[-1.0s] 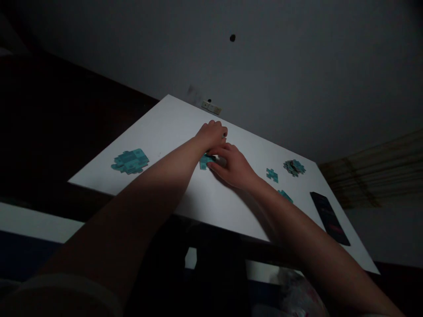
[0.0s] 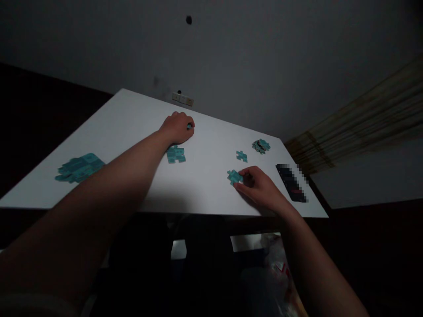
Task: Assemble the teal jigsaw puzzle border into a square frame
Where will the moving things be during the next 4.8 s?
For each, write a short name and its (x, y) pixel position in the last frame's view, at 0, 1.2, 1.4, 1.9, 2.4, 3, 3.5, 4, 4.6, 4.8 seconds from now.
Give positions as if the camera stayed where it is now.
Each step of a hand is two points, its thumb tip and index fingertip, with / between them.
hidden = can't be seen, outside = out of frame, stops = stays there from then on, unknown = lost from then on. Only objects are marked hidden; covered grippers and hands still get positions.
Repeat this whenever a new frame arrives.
teal jigsaw piece: (235, 177) (210, 175) (205, 175) (206, 176) (214, 191) stops
stack of teal jigsaw pieces: (189, 127) (189, 127) (189, 127) (190, 128) (202, 138) (222, 163) (219, 160) (219, 158) (217, 162) (217, 162)
left hand: (192, 131)/(194, 129) (191, 131)/(194, 129) (191, 131)/(193, 130) (192, 134)/(196, 130) (201, 145)/(209, 141) (217, 177)/(228, 161) (215, 171)/(219, 157) (216, 170)/(220, 155) (216, 159)/(213, 152) (216, 155)/(211, 153)

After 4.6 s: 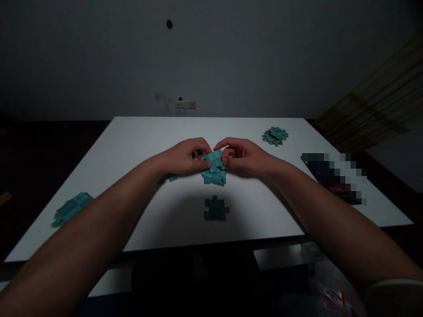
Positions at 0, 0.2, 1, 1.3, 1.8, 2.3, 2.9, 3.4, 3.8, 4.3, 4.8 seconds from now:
teal jigsaw piece: (214, 161) (215, 162) (214, 166) (225, 153) (246, 155) hidden hidden hidden (245, 157) hidden hidden
teal jigsaw piece: hidden hidden hidden hidden (212, 166) (214, 158) (221, 155) (225, 181) (213, 209) stops
left hand: (213, 169)/(211, 161) (212, 165)/(208, 162) (221, 159)/(215, 157) (214, 151)/(215, 152) (211, 176)/(217, 159) (214, 165)/(217, 161) (218, 157)/(214, 157) (208, 163)/(212, 163) (210, 179)/(217, 169) (211, 170)/(216, 168) (214, 153)/(217, 149)
right hand: (220, 168)/(215, 154) (219, 170)/(216, 157) (213, 172)/(221, 155) (226, 152)/(232, 147) (245, 154)/(247, 153) (230, 155)/(233, 154) (219, 160)/(224, 148) (222, 183)/(229, 174) (216, 197)/(231, 194) (218, 165)/(219, 160) (219, 170)/(223, 167)

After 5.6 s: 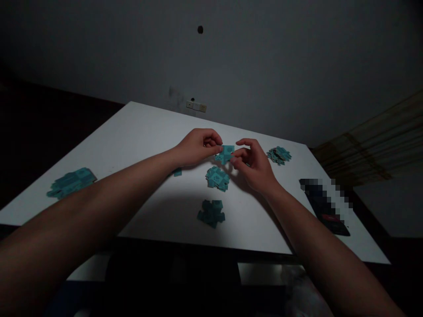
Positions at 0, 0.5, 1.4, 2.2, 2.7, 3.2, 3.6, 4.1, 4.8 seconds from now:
teal jigsaw piece: hidden hidden (220, 171) (226, 148) (226, 154) (226, 159) (226, 180) (223, 200) (219, 204)
left hand: (226, 152)/(219, 147) (211, 148)/(216, 147) (218, 180)/(224, 171) (226, 158)/(225, 147) (232, 158)/(230, 152) (229, 154)/(227, 153) (221, 157)/(224, 157) (217, 175)/(224, 168) (216, 178)/(221, 175)
right hand: (225, 160)/(233, 149) (225, 164)/(222, 156) (223, 162)/(225, 163) (220, 167)/(229, 149) (225, 159)/(231, 143) (221, 164)/(228, 151) (223, 182)/(235, 173) (222, 202)/(231, 193) (217, 202)/(223, 191)

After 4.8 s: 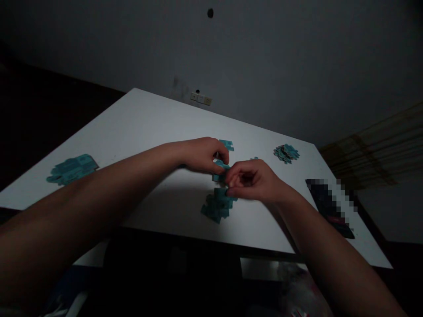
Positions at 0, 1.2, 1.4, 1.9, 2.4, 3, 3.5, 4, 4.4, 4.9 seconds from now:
teal jigsaw piece: (223, 199) (217, 206) stops
teal jigsaw piece: (221, 166) (227, 157) (229, 154) (234, 152) (237, 147) (230, 148) (230, 148) hidden hidden hidden
teal jigsaw piece: hidden hidden hidden hidden hidden (223, 171) (225, 168) (234, 149) (236, 150) (232, 147)
left hand: (221, 173)/(225, 170) (224, 169)/(236, 153) (225, 167)/(236, 147) (228, 154)/(238, 140) (227, 152)/(230, 147) (220, 181)/(229, 166) (219, 176)/(225, 168) (231, 152)/(230, 149) (232, 158)/(228, 150) (218, 185)/(230, 169)
right hand: (222, 197)/(229, 187) (233, 150)/(238, 150) (228, 158)/(237, 145) (230, 156)/(235, 165) (240, 145)/(247, 143) (237, 151)/(235, 150) (229, 156)/(230, 163) (244, 143)/(238, 152) (236, 149)/(244, 144) (238, 152)/(234, 148)

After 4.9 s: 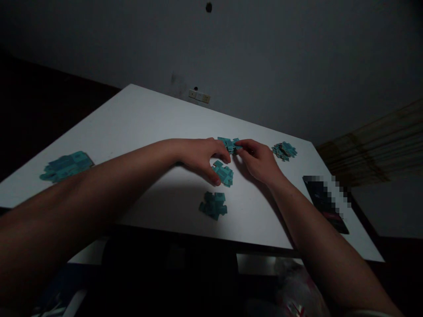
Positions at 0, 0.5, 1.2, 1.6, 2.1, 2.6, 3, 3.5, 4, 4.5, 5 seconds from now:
teal jigsaw piece: hidden hidden (223, 165) (225, 163) (231, 154) (227, 156) (229, 151) (237, 144) (227, 153) (221, 186) (226, 202)
teal jigsaw piece: hidden hidden hidden hidden hidden hidden hidden (225, 150) (220, 136) (224, 146) (226, 147)
left hand: (215, 182)/(228, 167) (215, 178)/(225, 169) (218, 175)/(225, 165) (225, 169)/(225, 162) (225, 166)/(233, 153) (230, 159)/(229, 149) (223, 165)/(234, 149) (228, 151)/(225, 149) (223, 140)/(222, 140) (225, 144)/(227, 138) (227, 146)/(228, 140)
right hand: (236, 150)/(232, 146) (236, 155)/(229, 151) (221, 163)/(227, 157) (226, 156)/(230, 164) (233, 146)/(235, 149) (226, 153)/(232, 150) (228, 149)/(236, 148) (229, 149)/(235, 152) (230, 156)/(228, 153) (222, 191)/(227, 184) (223, 210)/(232, 197)

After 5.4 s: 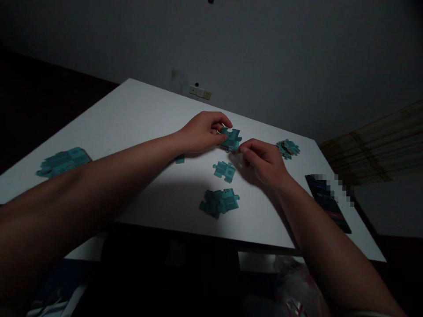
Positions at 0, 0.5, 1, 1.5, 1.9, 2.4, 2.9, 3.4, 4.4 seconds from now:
teal jigsaw piece: (231, 139) (233, 141) (255, 148) (256, 159) hidden hidden hidden hidden hidden
teal jigsaw piece: hidden hidden (225, 170) (225, 170) (227, 170) (230, 168) (223, 167) (231, 152) (174, 157)
left hand: (227, 142)/(230, 132) (232, 147)/(231, 141) (222, 161)/(225, 160) (216, 179)/(227, 164) (217, 177)/(229, 165) (225, 171)/(236, 164) (235, 162)/(236, 152) (226, 157)/(235, 148) (185, 159)/(179, 144)
right hand: (234, 151)/(237, 158) (232, 145)/(235, 150) (257, 140)/(250, 137) (256, 149)/(255, 154) (241, 151)/(241, 149) (228, 171)/(243, 168) (231, 162)/(239, 158) (235, 156)/(237, 147) (229, 181)/(221, 169)

